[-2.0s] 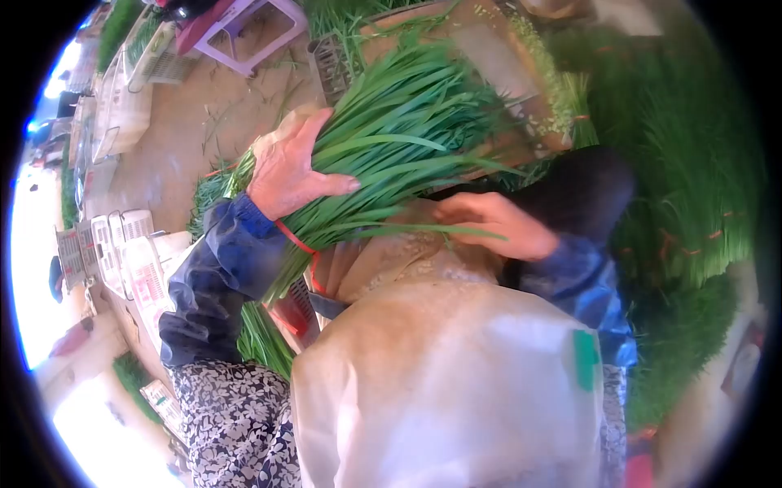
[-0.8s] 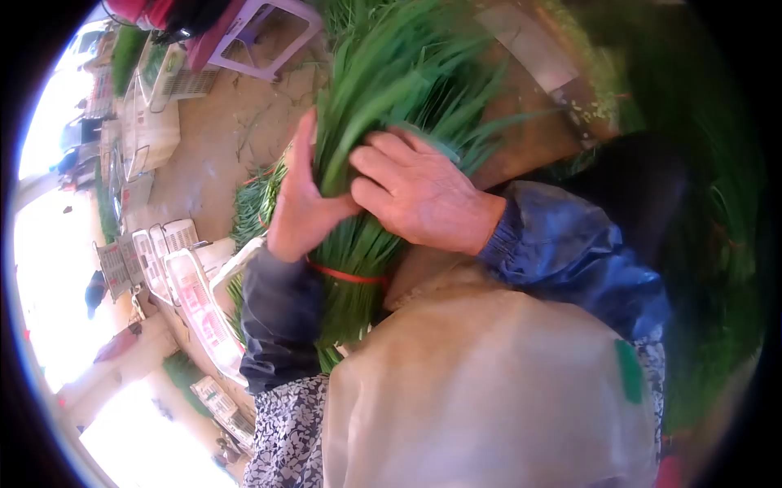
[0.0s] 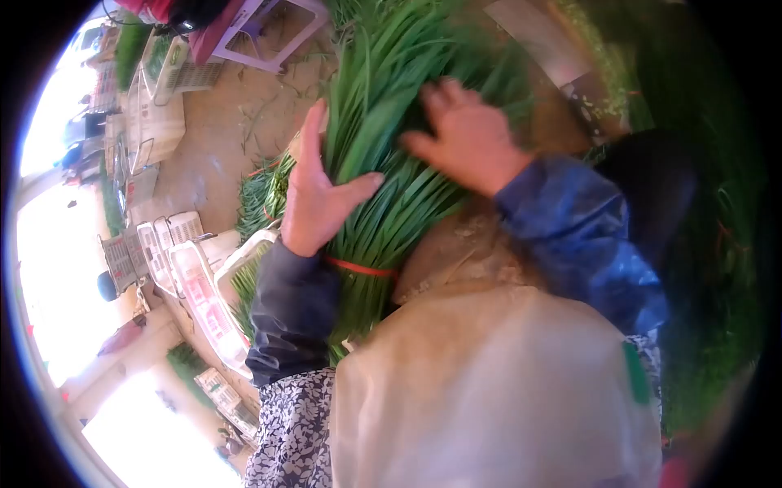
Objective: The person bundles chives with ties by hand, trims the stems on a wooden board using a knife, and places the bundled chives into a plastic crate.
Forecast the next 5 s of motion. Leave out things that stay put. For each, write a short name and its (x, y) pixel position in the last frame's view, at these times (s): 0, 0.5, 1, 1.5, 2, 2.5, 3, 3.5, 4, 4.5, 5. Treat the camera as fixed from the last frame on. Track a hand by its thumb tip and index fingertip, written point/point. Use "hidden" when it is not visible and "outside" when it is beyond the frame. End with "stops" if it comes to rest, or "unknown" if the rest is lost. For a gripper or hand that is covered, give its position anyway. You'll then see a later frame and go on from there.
bundle of green chives with a red tie: (376, 177) (357, 174) (373, 180) (377, 173) (360, 165) (347, 166) (345, 168) (385, 176) (355, 206) (296, 178) (117, 184)
left hand: (369, 179)/(320, 106) (325, 174)/(267, 113) (350, 185)/(305, 115) (349, 183)/(306, 111) (330, 185)/(264, 127) (309, 192)/(244, 147) (324, 192)/(266, 137) (363, 277)/(322, 191) (271, 271)/(268, 246) (298, 228)/(289, 157) (53, 232)/(66, 152)
right hand: (414, 134)/(432, 96) (415, 207)/(389, 184) (415, 225)/(400, 183) (417, 98)/(430, 24) (383, 220)/(373, 159) (396, 243)/(380, 171) (409, 232)/(385, 148) (368, 295)/(326, 269) (375, 244)/(348, 152) (341, 241)/(272, 139) unknown

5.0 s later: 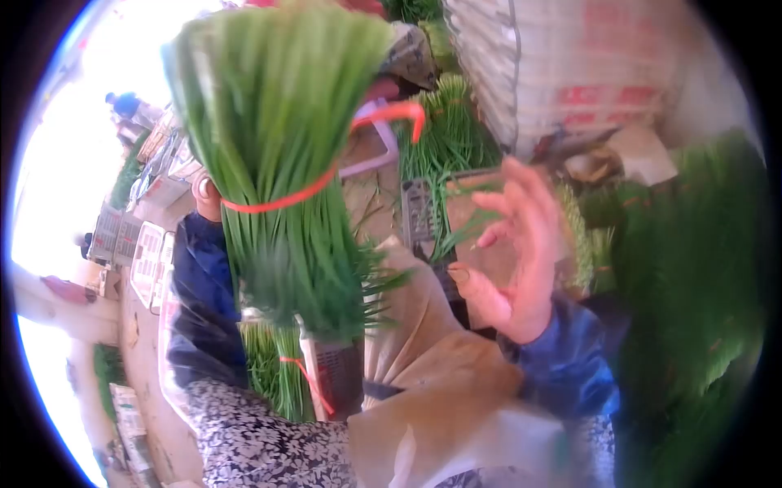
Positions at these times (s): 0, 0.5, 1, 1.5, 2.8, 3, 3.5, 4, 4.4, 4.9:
bundle of green chives with a red tie: (283, 201) (378, 341) (381, 346) (384, 342) (358, 325) (389, 308) (432, 310) (423, 321) (403, 320) (405, 324)
left hand: (212, 173)/(245, 132) (347, 294)/(381, 291) (353, 313)/(384, 315) (368, 335)/(376, 303) (411, 333)/(405, 325) (409, 334)/(406, 326) (428, 337)/(419, 267) (385, 345)/(392, 275) (391, 358)/(389, 303) (385, 347)/(385, 286)
right hand: (462, 264)/(499, 181) (459, 377)/(452, 378) (447, 357)/(446, 348) (408, 360)/(414, 360) (414, 341)/(416, 356) (408, 349)/(417, 352) (499, 334)/(494, 335) (477, 316)/(469, 296) (479, 337)/(472, 302) (473, 333)/(476, 316)

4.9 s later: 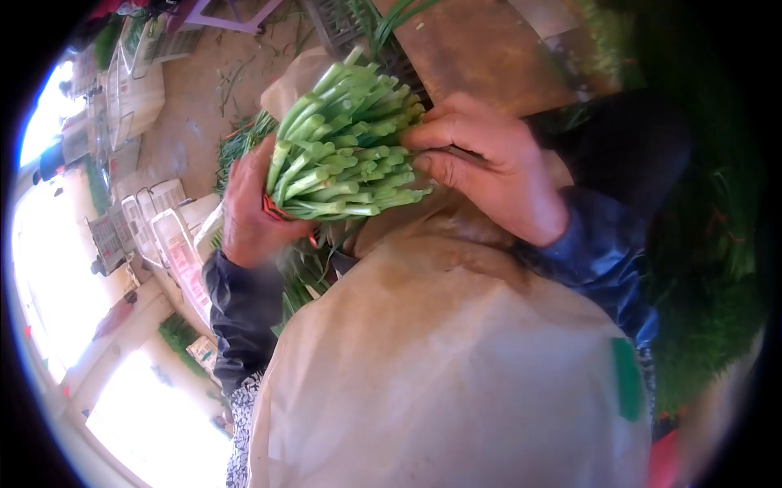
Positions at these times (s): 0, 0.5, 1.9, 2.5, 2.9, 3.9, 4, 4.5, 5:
bundle of green chives with a red tie: (330, 171) (331, 149) (331, 140) (309, 144) (297, 153) (302, 168) (302, 166) (314, 156) (319, 132)
left hand: (313, 214)/(276, 132) (313, 197)/(278, 125) (312, 194)/(283, 121) (308, 191)/(280, 115) (313, 189)/(283, 114) (327, 188)/(302, 121) (328, 187)/(303, 119) (334, 195)/(293, 113) (306, 182)/(280, 114)
right hand: (421, 168)/(417, 135) (547, 93)/(542, 74) (501, 128)/(491, 112) (368, 94)/(352, 52) (392, 49)/(364, 25) (366, 143)/(365, 129) (372, 141)/(369, 125) (565, 73)/(568, 70) (441, 87)/(429, 72)

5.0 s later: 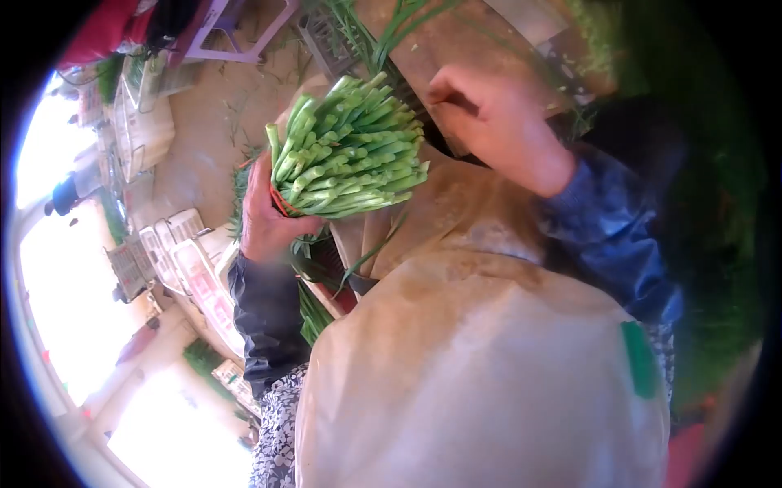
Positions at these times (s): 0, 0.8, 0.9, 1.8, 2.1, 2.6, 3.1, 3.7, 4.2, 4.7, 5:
bundle of green chives with a red tie: (330, 165) (325, 152) (332, 141) (328, 142) (341, 142) (336, 145) (340, 148) (345, 151) (351, 154) (355, 171) (355, 188)
left hand: (322, 214)/(292, 150) (358, 186)/(298, 114) (353, 185)/(285, 106) (357, 181)/(299, 95) (351, 182)/(332, 87) (379, 177)/(309, 86) unknown
right hand: (439, 113)/(426, 100) (414, 61)/(405, 56) (440, 65)/(412, 74) (370, 58)/(326, 78) (392, 69)/(355, 78) (387, 78)/(348, 84) (387, 96)/(373, 85) (380, 117)/(374, 109) (398, 109)/(394, 102) (470, 91)/(454, 79) (462, 119)/(437, 94)

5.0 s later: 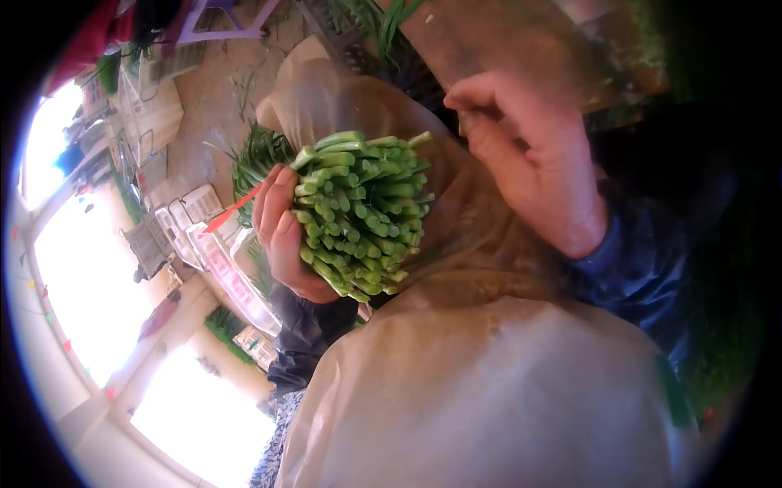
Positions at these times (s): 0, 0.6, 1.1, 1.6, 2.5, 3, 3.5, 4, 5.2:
bundle of green chives with a red tie: (352, 210) (340, 214) (334, 176) (340, 153) (392, 23) (414, 14) (422, 28) (366, 35) (277, 254)
steel cleaver knife: (584, 10) (584, 10) (584, 10) (584, 10) outside (641, 38) (639, 60) outside (554, 28)
left hand: (337, 206)/(280, 215) (338, 208)/(276, 214) (372, 200)/(274, 124) (372, 183)/(303, 80) (501, 64)/outside (519, 66)/outside (545, 81)/(551, 4) (492, 55)/outside (321, 337)/(263, 216)
right hand: (486, 127)/(454, 95) (392, 193)/(346, 137) (392, 89)/(350, 80) (472, 27)/(410, 41) (610, 36)/(619, 21) (622, 118)/(630, 131) (617, 114)/(624, 124) (545, 45)/(554, 42) (341, 281)/(309, 219)

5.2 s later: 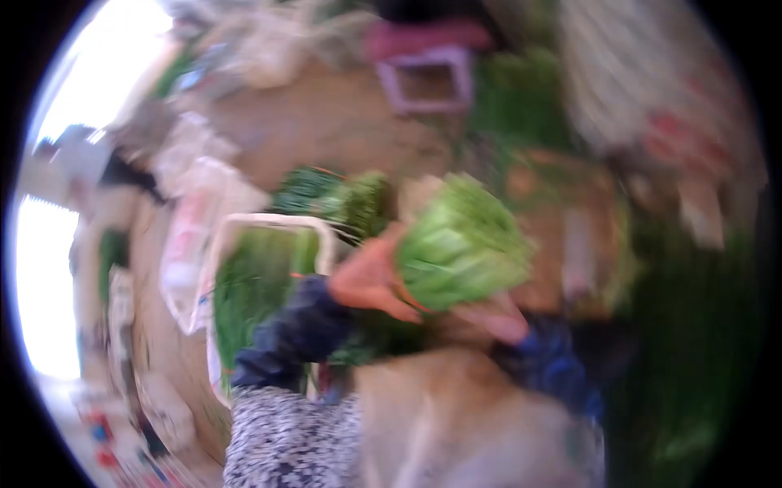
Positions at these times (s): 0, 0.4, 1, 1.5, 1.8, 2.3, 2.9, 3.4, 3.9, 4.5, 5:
bundle of green chives with a red tie: (440, 262) (457, 292) (462, 298) (456, 304) (455, 303) (452, 300) (447, 301) (446, 292) (458, 289) (329, 244) (225, 292)
left hand: (413, 325)/(440, 239) (425, 331)/(440, 255) (435, 329)/(453, 256) (417, 324)/(443, 260) (419, 323)/(442, 262) (420, 322)/(440, 259) (418, 319)/(439, 258) (415, 315)/(439, 257) (429, 318)/(451, 256) (330, 276)/(302, 210) (237, 290)/(214, 255)
right hand: (452, 303)/(445, 263) (541, 286)/(542, 262) (523, 287)/(529, 282) (529, 302)/(534, 288) (520, 300)/(529, 296) (518, 298)/(526, 293) (528, 272)/(523, 277) (524, 302)/(522, 302) (541, 318)/(542, 311) (539, 277)/(541, 262) (501, 270)/(497, 262)

